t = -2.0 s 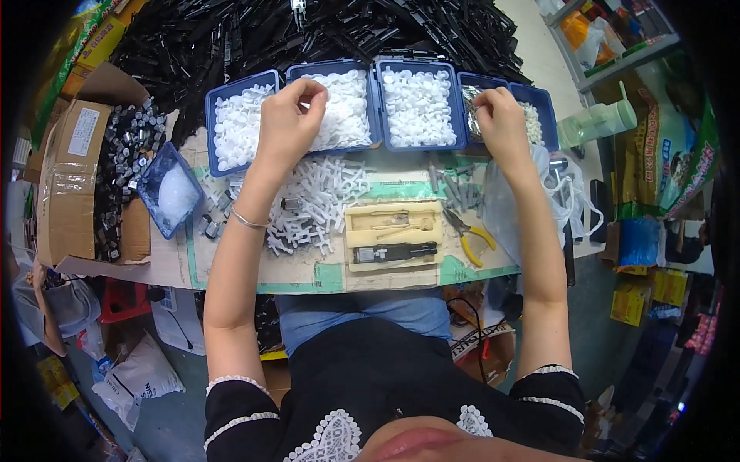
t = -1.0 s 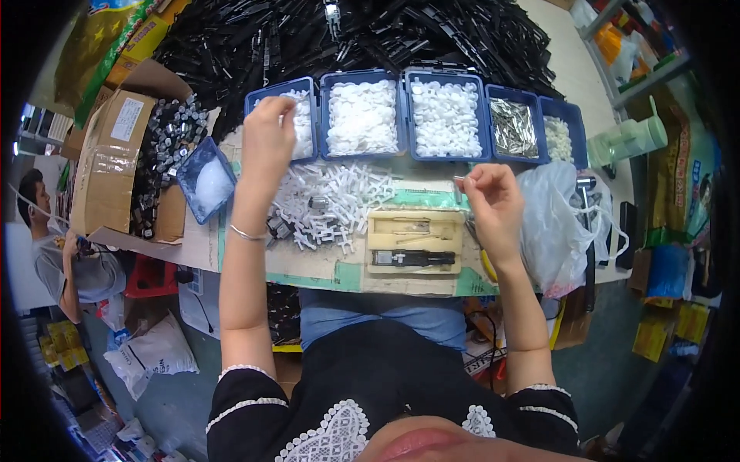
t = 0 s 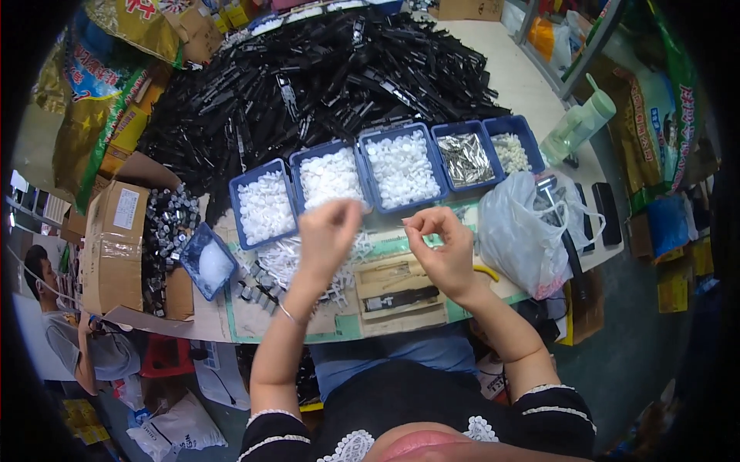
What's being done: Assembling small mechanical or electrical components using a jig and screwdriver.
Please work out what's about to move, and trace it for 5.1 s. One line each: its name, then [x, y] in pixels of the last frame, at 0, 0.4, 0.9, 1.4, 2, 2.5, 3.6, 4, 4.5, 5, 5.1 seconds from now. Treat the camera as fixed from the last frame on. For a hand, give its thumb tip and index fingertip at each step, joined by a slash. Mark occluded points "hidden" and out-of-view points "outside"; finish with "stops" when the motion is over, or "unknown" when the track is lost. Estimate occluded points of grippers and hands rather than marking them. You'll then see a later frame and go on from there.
small metal pin: [406, 221] [384, 246] [380, 251] [378, 251] [376, 252] [381, 256] [397, 299] [397, 299] hidden hidden hidden
small white plastic gear: [363, 207] [377, 241] [375, 246] [373, 247] [372, 248] [378, 255] [395, 298] [396, 298] hidden hidden hidden
left hand: [352, 206]/[353, 206] [374, 242]/[378, 239] [368, 250]/[370, 244] [364, 248]/[368, 244] [361, 249]/[365, 244] [377, 265]/[363, 244] [390, 323]/[386, 306] [404, 327]/[401, 304] [386, 312]/[380, 307] [269, 208]/[262, 205] [269, 205]/[262, 205]
right hand: [405, 233]/[417, 232] [395, 255]/[404, 253] [389, 263]/[400, 263] [387, 259]/[403, 268] [383, 263]/[396, 268] [388, 263]/[390, 251] [407, 301]/[405, 296] [410, 305]/[403, 298] [456, 167]/[455, 158] stops

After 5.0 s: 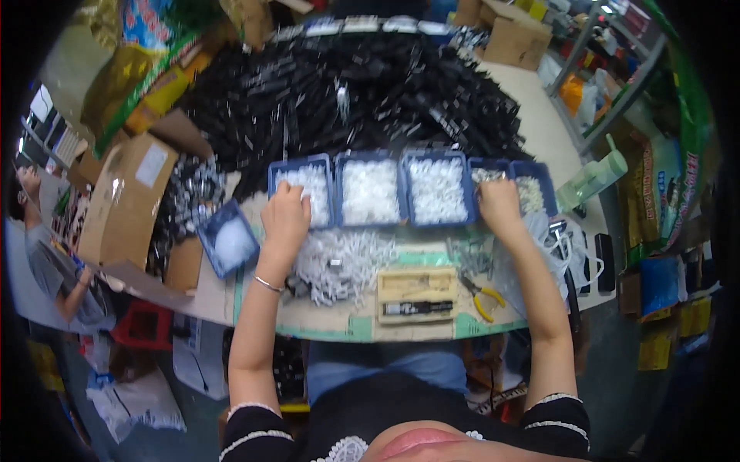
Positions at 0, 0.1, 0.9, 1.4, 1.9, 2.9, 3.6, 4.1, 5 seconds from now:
small metal pin: hidden hidden [487, 183] [419, 250] [405, 254] [418, 306] [425, 307] [422, 307] hidden
small white plastic gear: hidden hidden [320, 183] [401, 247] [400, 249] [416, 304] [425, 306] [421, 307] hidden
left hand: [309, 198]/[302, 194] [307, 195]/[300, 194] [322, 192]/[321, 189] [392, 249]/[404, 242] [380, 250]/[393, 243] [412, 296]/[416, 298] [404, 325]/[411, 311] [408, 330]/[417, 313] [362, 304]/[362, 292]
right hand: [486, 195]/[486, 194] [484, 197]/[484, 197] [494, 188]/[492, 186] [423, 257]/[435, 259] [418, 269]/[427, 267] [432, 310]/[434, 304] [435, 310]/[437, 307] [436, 311]/[435, 304] [453, 249]/[457, 245]

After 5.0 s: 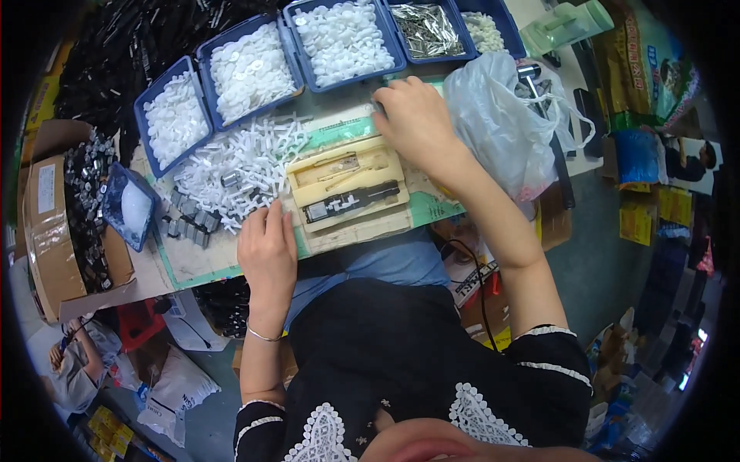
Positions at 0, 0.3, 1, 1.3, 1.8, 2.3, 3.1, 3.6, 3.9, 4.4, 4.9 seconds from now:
grey cylindrical sleeve: [378, 107] [389, 101] [363, 111] [364, 122] [345, 168] [341, 174] [350, 178] [322, 173] [348, 213] [374, 191] [367, 198]
small translucent white plastic piece: hidden hidden hidden [129, 210] [219, 181] [302, 174] [311, 182] [297, 180] [327, 219] [358, 193] [353, 201]
left hand: [283, 218]/[277, 204] [255, 225]/[250, 210] [140, 204]/[139, 199] [133, 212]/[131, 207] [217, 188]/[216, 179] [284, 172]/[285, 162] [296, 180]/[296, 169] [279, 184]/[281, 170] [323, 229]/[320, 210] [345, 222]/[344, 205] [345, 224]/[347, 203]
right hand: [380, 114]/[385, 107] [391, 109]/[385, 96] [369, 121]/[370, 100] [367, 136]/[365, 115] [347, 191]/[344, 165] [362, 196]/[355, 169] [369, 196]/[361, 162] [348, 202]/[338, 173] [373, 233]/[362, 211] [397, 205]/[389, 189] [392, 210]/[384, 195]

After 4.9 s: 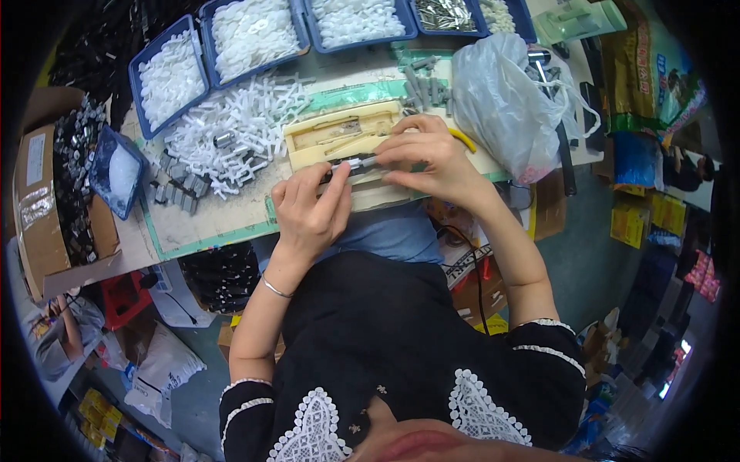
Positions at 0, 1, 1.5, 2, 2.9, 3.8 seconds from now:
long black plastic housing shell: hidden hidden hidden outside [209, 111] [271, 128]
left hand: [343, 188]/[346, 166] outside/[156, 8] outside outside [222, 145]/[213, 108] [284, 162]/[275, 123]
right hand: [392, 176]/[385, 159] [440, 120]/[438, 107] [418, 100]/[419, 94] [429, 93]/[424, 77] [554, 113]/[566, 110] [564, 102]/[569, 89]

